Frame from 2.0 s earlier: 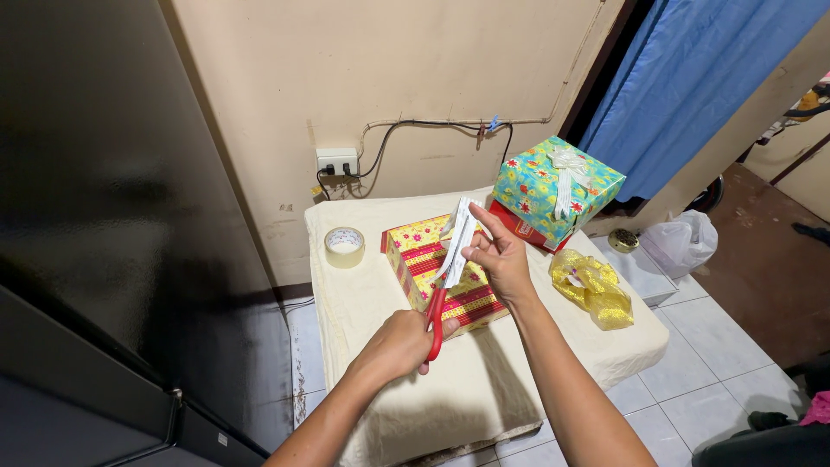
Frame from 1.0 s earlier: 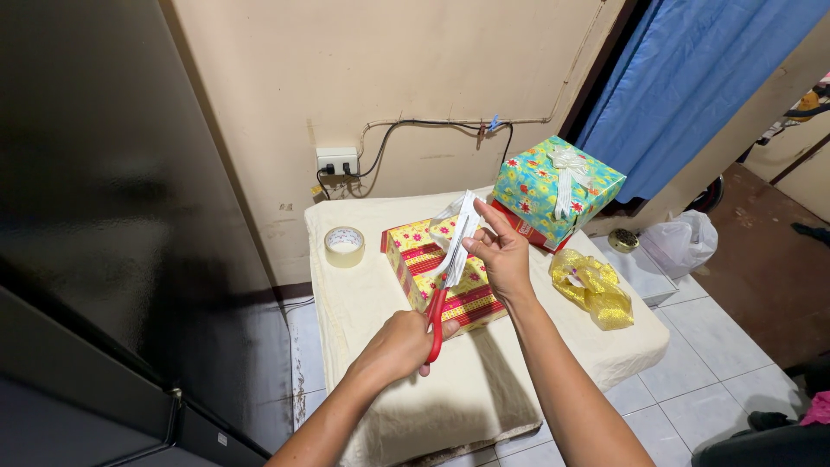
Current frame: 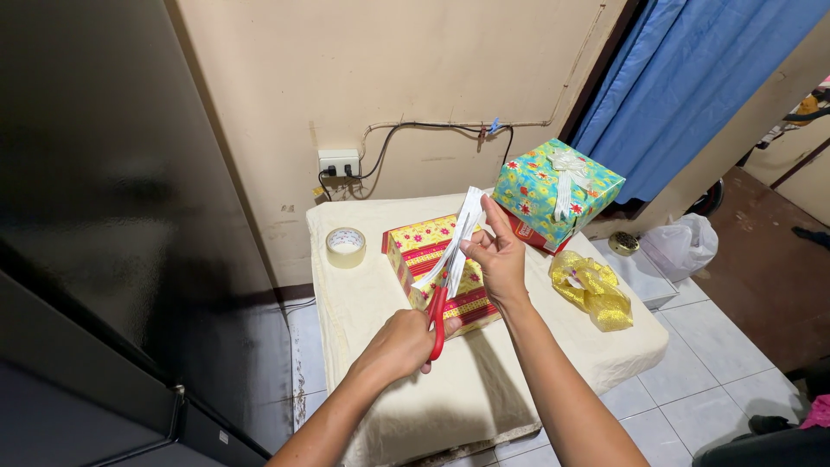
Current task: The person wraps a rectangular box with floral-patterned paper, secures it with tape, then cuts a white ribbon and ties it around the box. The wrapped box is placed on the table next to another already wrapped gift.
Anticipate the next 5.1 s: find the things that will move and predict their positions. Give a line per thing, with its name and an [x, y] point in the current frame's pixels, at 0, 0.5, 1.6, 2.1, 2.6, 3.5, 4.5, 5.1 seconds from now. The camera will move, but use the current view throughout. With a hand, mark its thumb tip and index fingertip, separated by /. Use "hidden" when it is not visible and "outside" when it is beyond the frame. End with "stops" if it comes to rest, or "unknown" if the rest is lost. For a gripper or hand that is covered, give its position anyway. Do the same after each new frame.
right hand: [461, 247]/[483, 196] [468, 235]/[472, 210] [466, 241]/[473, 201] [468, 239]/[481, 191] [465, 247]/[474, 197] [463, 246]/[476, 193] stops

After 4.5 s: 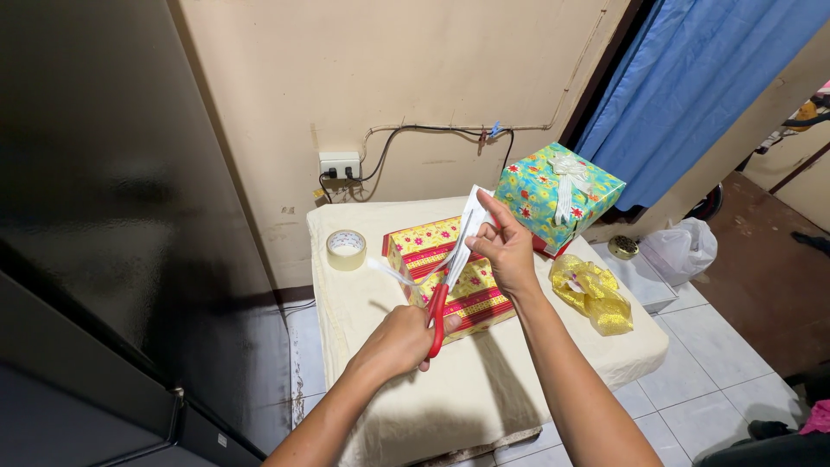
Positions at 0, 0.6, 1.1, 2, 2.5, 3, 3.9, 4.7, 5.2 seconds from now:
right hand: [469, 245]/[480, 197] [470, 240]/[481, 192] [469, 239]/[476, 195] [470, 243]/[481, 191] [471, 234]/[483, 186] [465, 238]/[479, 190] [469, 234]/[482, 184] [472, 227]/[483, 183] [469, 235]/[481, 188]

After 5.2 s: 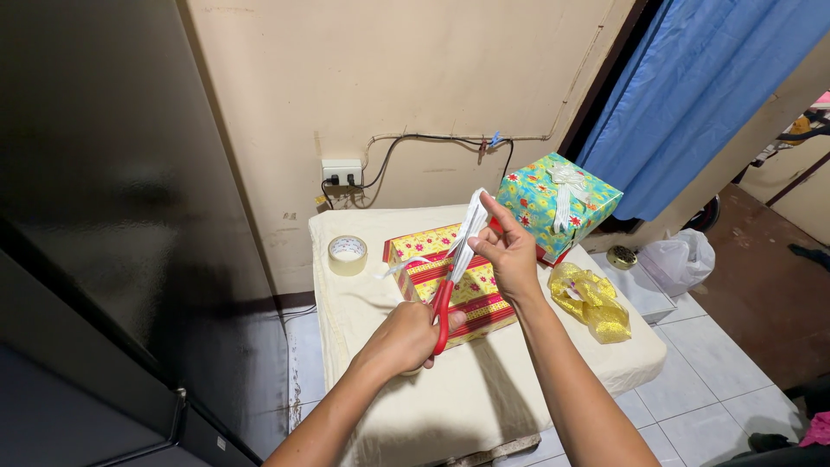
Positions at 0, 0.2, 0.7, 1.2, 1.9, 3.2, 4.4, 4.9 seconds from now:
right hand: [470, 244]/[482, 199] [474, 233]/[482, 195] [474, 240]/[486, 192] [474, 231]/[482, 197] [472, 242]/[486, 196] [478, 230]/[488, 189] [475, 229]/[493, 175] [486, 225]/[492, 185]

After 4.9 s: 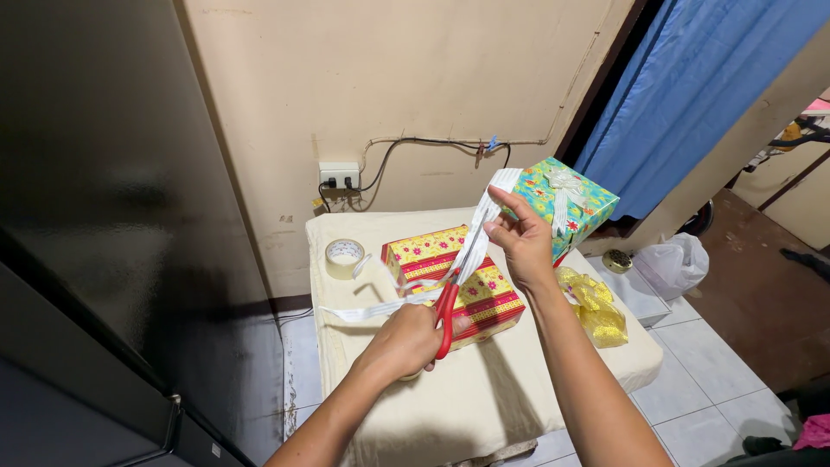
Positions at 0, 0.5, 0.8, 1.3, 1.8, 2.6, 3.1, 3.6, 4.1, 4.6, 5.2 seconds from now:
left hand: [471, 320]/[429, 354] [470, 319]/[433, 352] [471, 317]/[432, 354] [469, 316]/[435, 348] [472, 313]/[437, 344] [474, 310]/[434, 345] [474, 313]/[438, 345] [477, 311]/[439, 342] [478, 314]/[439, 349] [479, 312]/[448, 338] [479, 312]/[441, 347]
right hand: [485, 230]/[491, 191] [481, 232]/[489, 185] [479, 236]/[486, 186] [475, 239]/[480, 188] [480, 227]/[481, 191] [481, 237]/[491, 188] [485, 230]/[492, 187] [482, 231]/[501, 179] [490, 223]/[496, 192] [489, 224]/[506, 179] [492, 217]/[522, 175]

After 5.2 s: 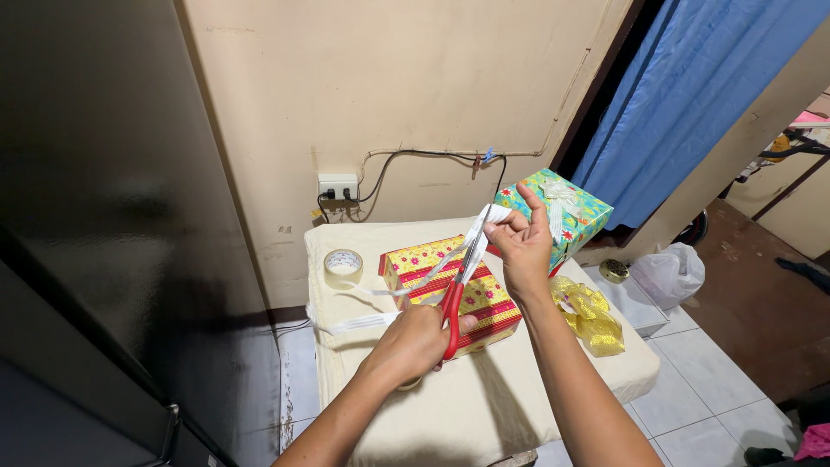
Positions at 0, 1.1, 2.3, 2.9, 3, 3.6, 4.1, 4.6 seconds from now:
red-handled scissors: [456, 283] [457, 285] [460, 277] [462, 275] [462, 274] [472, 274] [480, 266] [514, 317]
white ribbon: [471, 252] [475, 255] [472, 242] [472, 243] [472, 243] [481, 248] [498, 265] [509, 300]
left hand: [476, 319]/[439, 355] [475, 323]/[439, 356] [481, 314]/[444, 351] [482, 313]/[447, 348] [482, 312]/[447, 346] [491, 307]/[464, 346] [500, 287]/[481, 323] [532, 338]/[512, 359]
right hand: [488, 226]/[517, 185] [490, 222]/[516, 180] [479, 241]/[459, 222] [478, 244]/[457, 241] [479, 244]/[458, 241] [485, 248]/[467, 250] [523, 240]/[503, 236] [577, 318]/[571, 306]

